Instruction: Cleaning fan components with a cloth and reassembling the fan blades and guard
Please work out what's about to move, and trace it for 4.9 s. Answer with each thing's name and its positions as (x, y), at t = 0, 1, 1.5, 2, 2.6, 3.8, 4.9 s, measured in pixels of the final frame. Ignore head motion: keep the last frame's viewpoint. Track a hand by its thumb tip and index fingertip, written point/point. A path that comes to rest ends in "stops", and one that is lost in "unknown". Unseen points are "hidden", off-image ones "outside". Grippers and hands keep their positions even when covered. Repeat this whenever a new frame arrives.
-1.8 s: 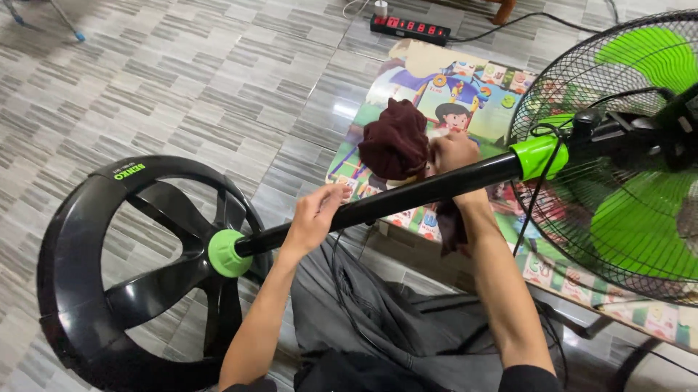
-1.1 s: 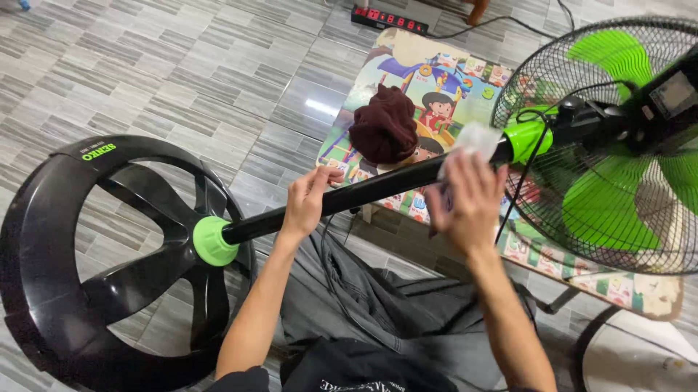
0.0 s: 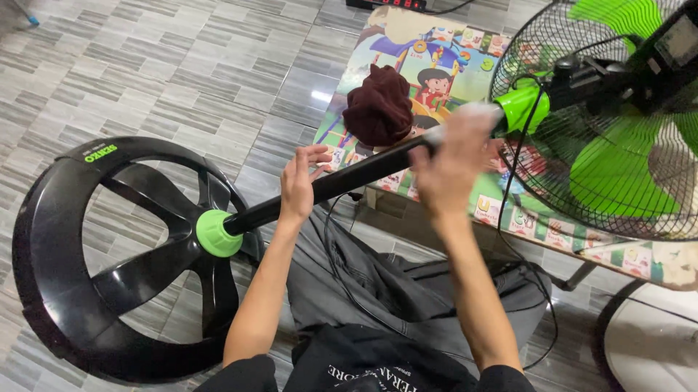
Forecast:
white wipe: (467, 120) (439, 154) (416, 121) (470, 147) (286, 193) (295, 193) (225, 224)
left hand: (298, 147)/(326, 149) (307, 146)/(334, 145) (321, 149)/(342, 150) (291, 139)/(323, 140) (239, 195)/(225, 189) (103, 253)/(24, 260) (110, 253)/(24, 262)
right hand: (402, 152)/(438, 119) (426, 149)/(447, 149) (395, 148)/(400, 121) (449, 141)/(470, 130) (288, 206)/(293, 201) (299, 222)/(290, 191) (238, 258)/(223, 232)

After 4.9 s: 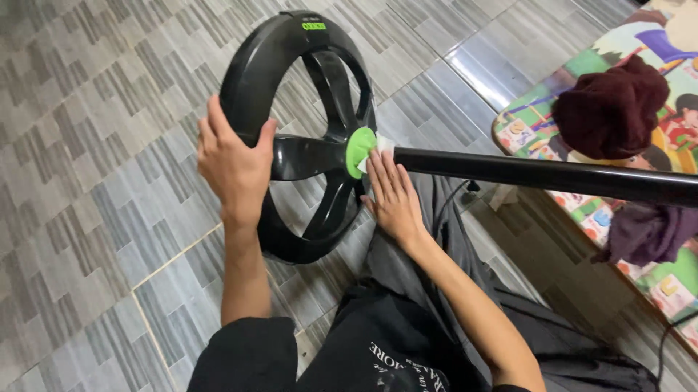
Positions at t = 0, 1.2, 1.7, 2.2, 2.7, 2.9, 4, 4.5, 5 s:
white wipe: (377, 151) (336, 151) (345, 152) (350, 139) (351, 152) (346, 156) (343, 141) (329, 45) (338, 77)
left hand: (278, 125)/(216, 95) (265, 126)/(234, 100) (261, 126)/(228, 100) (260, 124)/(226, 96) (261, 122)/(226, 96) (262, 120)/(225, 93) (262, 118)/(229, 90) (259, 118)/(225, 90) (251, 117)/(223, 88)
right hand: (365, 189)/(370, 158) (311, 195)/(330, 158) (306, 205)/(335, 159) (306, 193)/(339, 147) (304, 201)/(340, 151) (303, 202)/(340, 151) (304, 180)/(334, 139) (299, 75)/(328, 40) (336, 104)/(331, 72)

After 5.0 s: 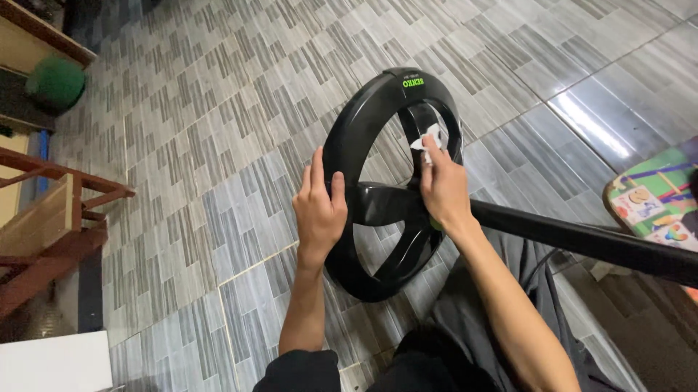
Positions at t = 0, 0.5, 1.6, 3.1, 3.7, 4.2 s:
white wipe: (428, 140) (355, 154) (362, 141) (373, 268) (434, 139) (404, 223)
left hand: (343, 176)/(324, 149) (358, 192)/(322, 148) (357, 190)/(326, 148) (344, 177)/(326, 145) (347, 177)/(328, 147) (340, 183)/(320, 155)
right hand: (421, 165)/(422, 136) (363, 175)/(349, 144) (362, 162)/(352, 141) (374, 288)/(370, 262) (409, 153)/(430, 132) (394, 251)/(394, 225)

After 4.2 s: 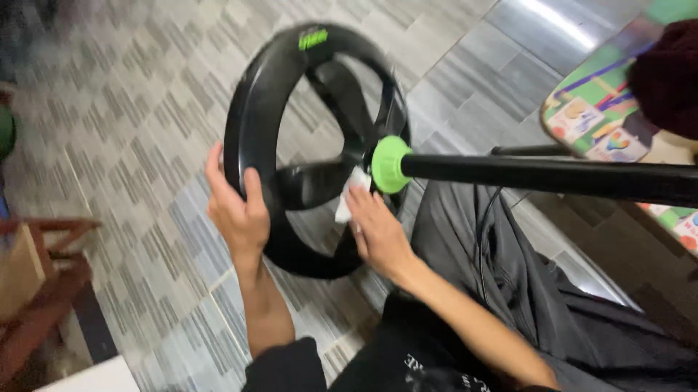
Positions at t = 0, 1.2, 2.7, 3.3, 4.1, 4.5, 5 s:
white wipe: (353, 193) (365, 191) (359, 163) (344, 173) (326, 184) (330, 174) (372, 193)
left hand: (253, 172)/(221, 146) (260, 170)/(231, 145) (250, 165)/(221, 139) (251, 167)/(222, 142) (255, 166)/(225, 140) (263, 165)/(234, 138) (259, 162)/(232, 136)
right hand: (349, 224)/(342, 198) (345, 219)/(373, 181) (326, 196)/(366, 154) (378, 193)/(396, 163) (300, 242)/(315, 197) (303, 226)/(323, 180) (387, 197)/(410, 175)

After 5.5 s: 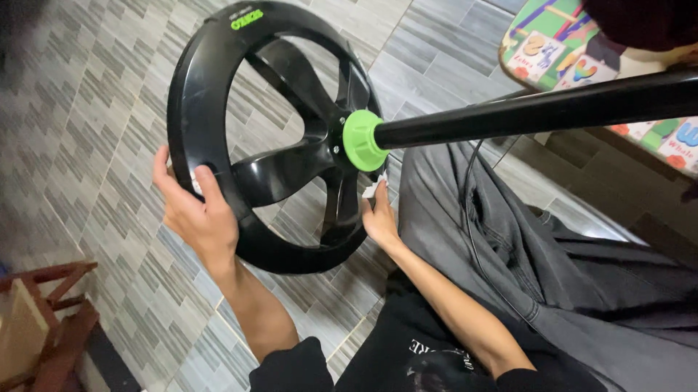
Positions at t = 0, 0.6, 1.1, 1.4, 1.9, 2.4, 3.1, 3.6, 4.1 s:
white wipe: (374, 187) (379, 186) (389, 170) (382, 184) (360, 194) (353, 197) (352, 194) (359, 208) (354, 195)
right hand: (362, 205)/(379, 184) (371, 182)/(374, 181) (392, 170)/(390, 158) (366, 192)/(382, 181) (358, 208)/(352, 194) (354, 218)/(347, 202) (351, 216)/(344, 201) (365, 211)/(353, 204) (356, 196)/(357, 191)

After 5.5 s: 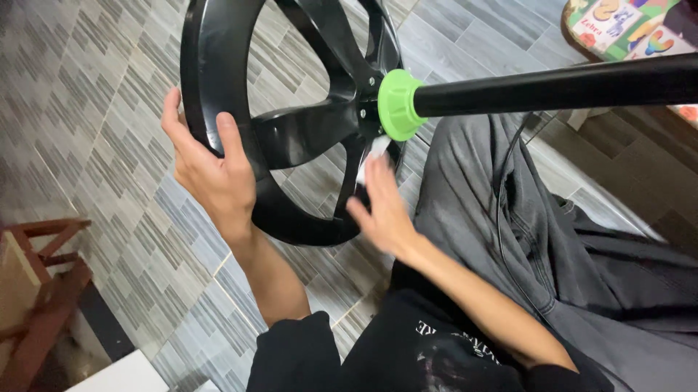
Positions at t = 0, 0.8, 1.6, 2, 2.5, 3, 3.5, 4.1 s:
white wipe: (373, 158) (344, 153) (353, 152) (277, 109) (309, 75) outside (355, 50) outside
left hand: (224, 119)/(172, 90) (225, 113)/(177, 87) (221, 108)/(169, 86) (218, 107)/(168, 83) (208, 112)/(159, 92) (211, 109)/(163, 87) (217, 110)/(166, 86) (225, 111)/(172, 90)
right hand: (352, 207)/(368, 163) (325, 210)/(335, 162) (355, 179)/(349, 152) (275, 163)/(279, 106) (300, 113)/(318, 72) (343, 12)/(345, 17) (364, 60)/(366, 64) (301, 34)/(300, 2)

